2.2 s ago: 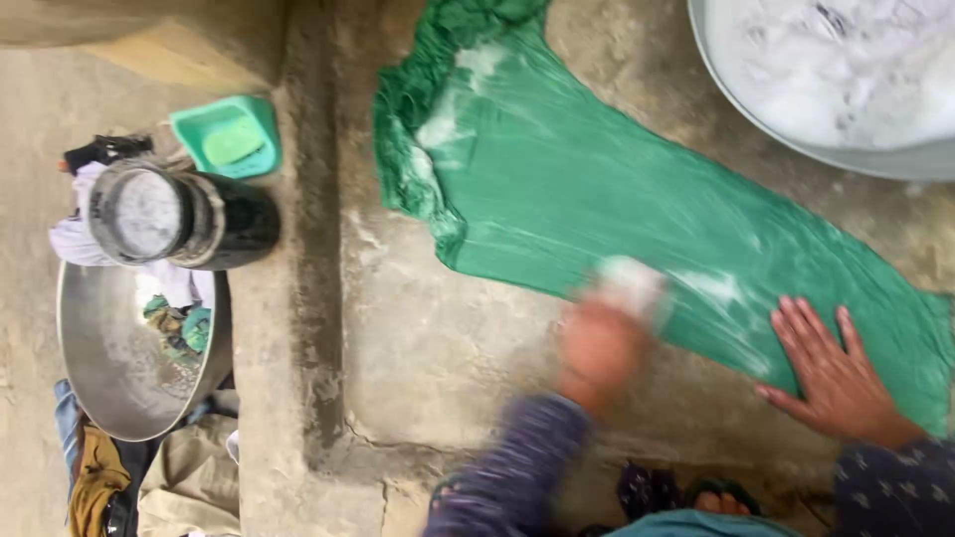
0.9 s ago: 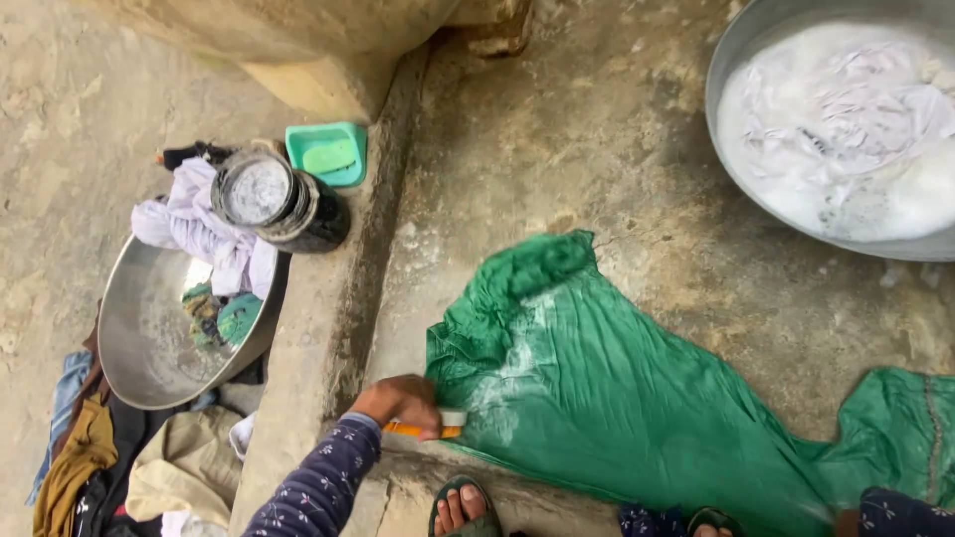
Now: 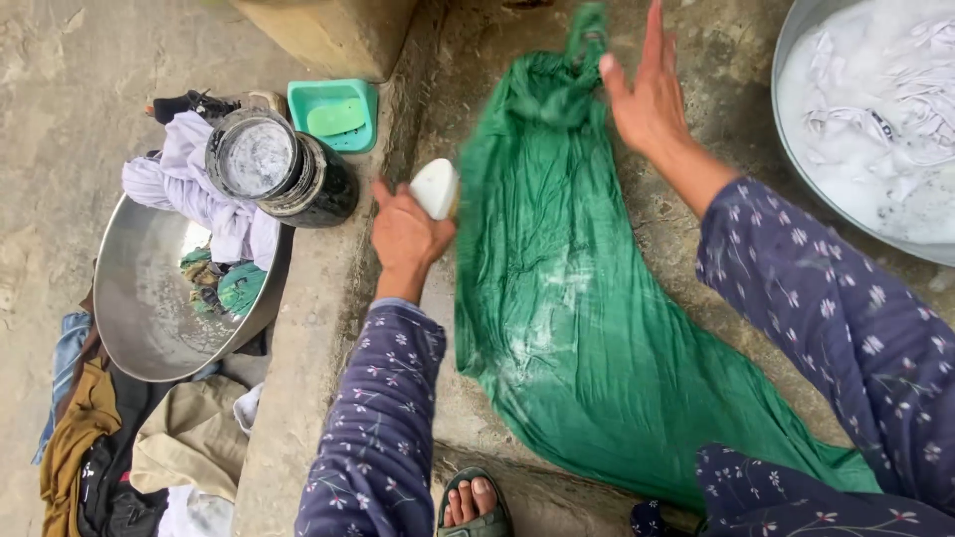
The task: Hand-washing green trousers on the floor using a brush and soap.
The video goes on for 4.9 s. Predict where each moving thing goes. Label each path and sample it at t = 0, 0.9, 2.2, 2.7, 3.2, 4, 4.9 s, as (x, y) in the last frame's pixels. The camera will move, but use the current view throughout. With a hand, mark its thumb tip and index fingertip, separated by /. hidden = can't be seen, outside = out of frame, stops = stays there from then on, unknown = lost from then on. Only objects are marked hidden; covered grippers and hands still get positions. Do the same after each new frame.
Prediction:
green trousers: (582, 321) (589, 286) (639, 328) (644, 326) (619, 278) (642, 294) (642, 294)
white oval scrub brush: (433, 194) (647, 336) (640, 250) (597, 263) (677, 352) (490, 251) (601, 205)
left hand: (453, 225)/(409, 192) (624, 311)/(637, 277) (650, 272)/(682, 245) (604, 268)/(599, 251) (667, 318)/(672, 294) (542, 275)/(514, 247) (632, 246)/(619, 212)
right hand: (601, 85)/(630, 29) (719, 342)/(718, 333) (727, 341)/(740, 342) (729, 349)/(736, 347) (728, 350)/(738, 348) (645, 352)/(656, 286) (658, 356)/(701, 282)

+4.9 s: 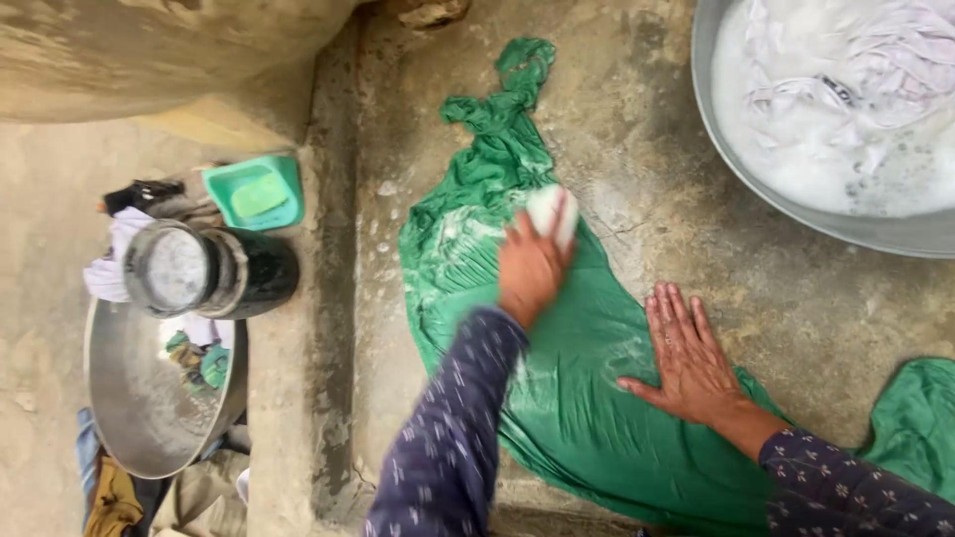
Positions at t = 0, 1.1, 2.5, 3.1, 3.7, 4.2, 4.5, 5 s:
green trousers: (575, 343) (490, 455) (302, 464) (465, 163) (529, 193) (576, 239) (592, 180) (603, 196)
white oval scrub brush: (551, 219) (367, 440) stops
left hand: (579, 266)/(560, 233) (564, 371)/(559, 365) outside outside (390, 207)/(391, 168) (676, 317)/(694, 289) (696, 359)/(708, 332) (738, 374)/(743, 353)
right hand: (617, 385)/(648, 299) (591, 482)/(578, 471) (813, 444)/(896, 445) (927, 350)/outside (816, 353)/(853, 356) outside (841, 472)/(838, 472) (846, 360)/(877, 357)

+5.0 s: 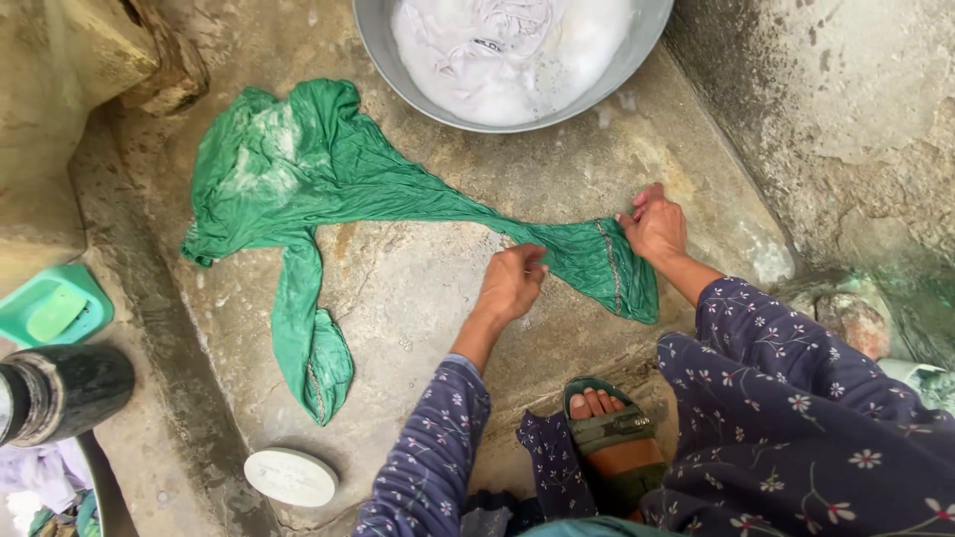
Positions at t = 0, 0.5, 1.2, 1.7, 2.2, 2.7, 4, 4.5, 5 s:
green trousers: (358, 186) (348, 187) (355, 184) (426, 269) (459, 300) (439, 272) (360, 317) (353, 366) (353, 269)
left hand: (542, 267)/(541, 252) (508, 250)/(514, 249) (372, 258)/(354, 237) (330, 340)/(329, 344) (299, 148)/(278, 142) (296, 143)/(276, 141) outside outside (88, 263)/(57, 206)
right hand: (618, 223)/(634, 210) (712, 191)/(720, 200) (754, 199)/(748, 199) unknown

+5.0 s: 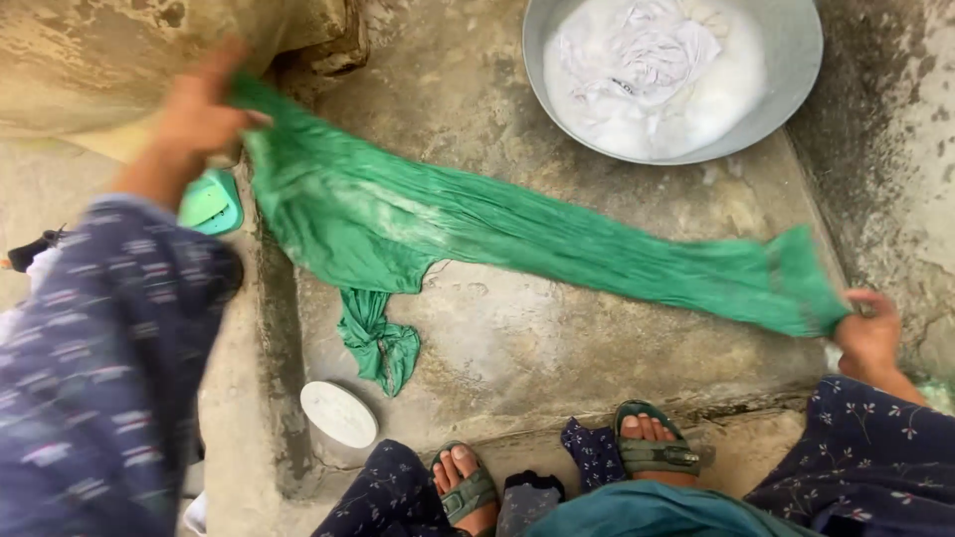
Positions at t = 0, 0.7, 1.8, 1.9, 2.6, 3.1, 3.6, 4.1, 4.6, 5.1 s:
green trousers: (448, 216) (468, 214) (450, 310) (456, 313) (419, 310) (402, 356) (370, 334) (430, 261) (404, 291) (377, 143)
left hand: (262, 135)/(256, 83) (429, 262)/(429, 249) (312, 405)/(322, 393) (328, 408)/(337, 397) (308, 421)/(316, 407) (245, 433)/(249, 422) (243, 411)/(244, 400) (231, 350)/(233, 329) (333, 380)/(326, 365) (293, 161)/(264, 140)
right hand: (851, 315)/(852, 302) (773, 249)/(789, 234) unknown

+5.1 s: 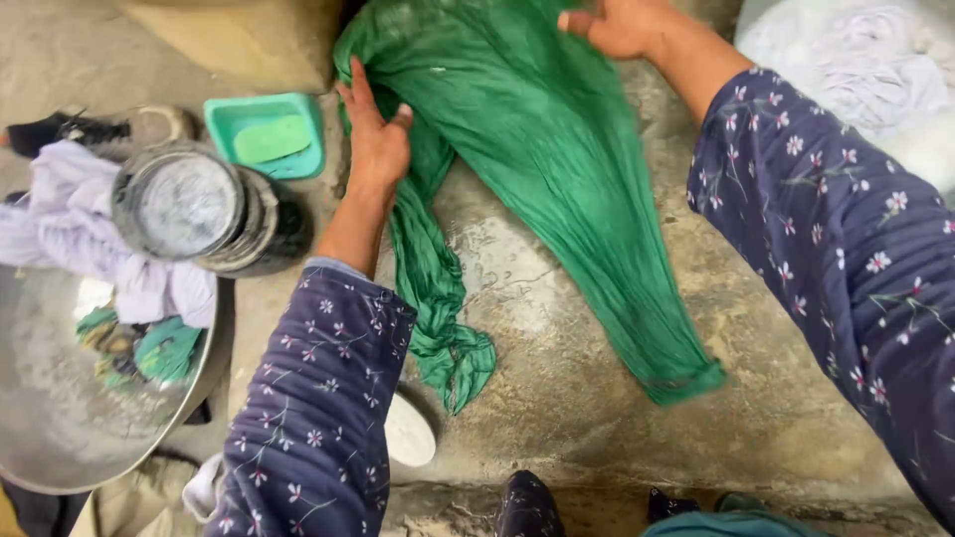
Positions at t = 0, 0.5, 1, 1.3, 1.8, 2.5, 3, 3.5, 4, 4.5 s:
green trousers: (507, 119) (551, 118) (558, 115) (571, 119) (569, 119) (590, 144) (567, 127) (579, 149) (580, 158) (561, 172)
left hand: (395, 111)/(364, 69) (586, 291)/(587, 287) (644, 356)/(642, 322) (661, 365)/(659, 348) (658, 399)/(656, 384) (662, 407)/(657, 408) (555, 229)/(545, 240) (560, 222)/(543, 229) (611, 330)/(609, 323) (620, 312)/(612, 310)
right hand: (575, 42)/(576, 15) (694, 296)/(716, 296) (683, 344)/(706, 341) (770, 330)/(771, 317) (714, 330)/(731, 329) (777, 383)/(770, 378) (696, 225)/(696, 223) (719, 211)/(724, 208) (651, 302)/(662, 301) (631, 314)/(630, 314)

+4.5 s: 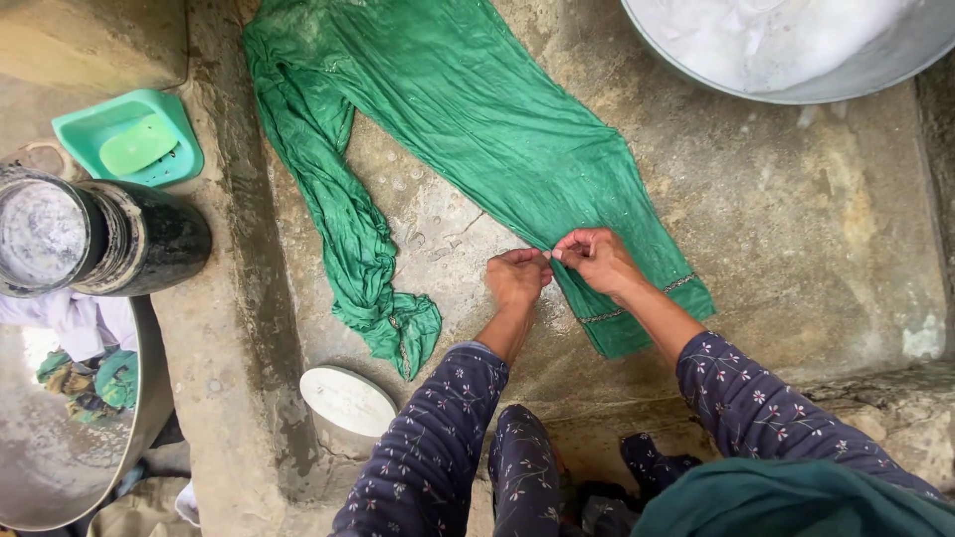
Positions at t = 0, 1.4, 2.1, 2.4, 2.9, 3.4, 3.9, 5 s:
green trousers: (448, 127) (465, 123) (463, 129) (463, 121) (436, 84) (416, 116) (415, 129) (411, 119)
left hand: (547, 254)/(541, 254) (529, 220)/(520, 232) (475, 246)/(472, 240) (461, 171)/(451, 190) (348, 77)/(350, 86) (509, 268)/(515, 255) (524, 271)/(533, 253) (525, 264)/(531, 257)
right hand: (556, 253)/(557, 253) (613, 131)/(621, 122) (609, 111)/(612, 94) (576, 96)/(586, 81) outside (621, 177)/(638, 169) (570, 273)/(567, 254) (573, 248)/(560, 236)

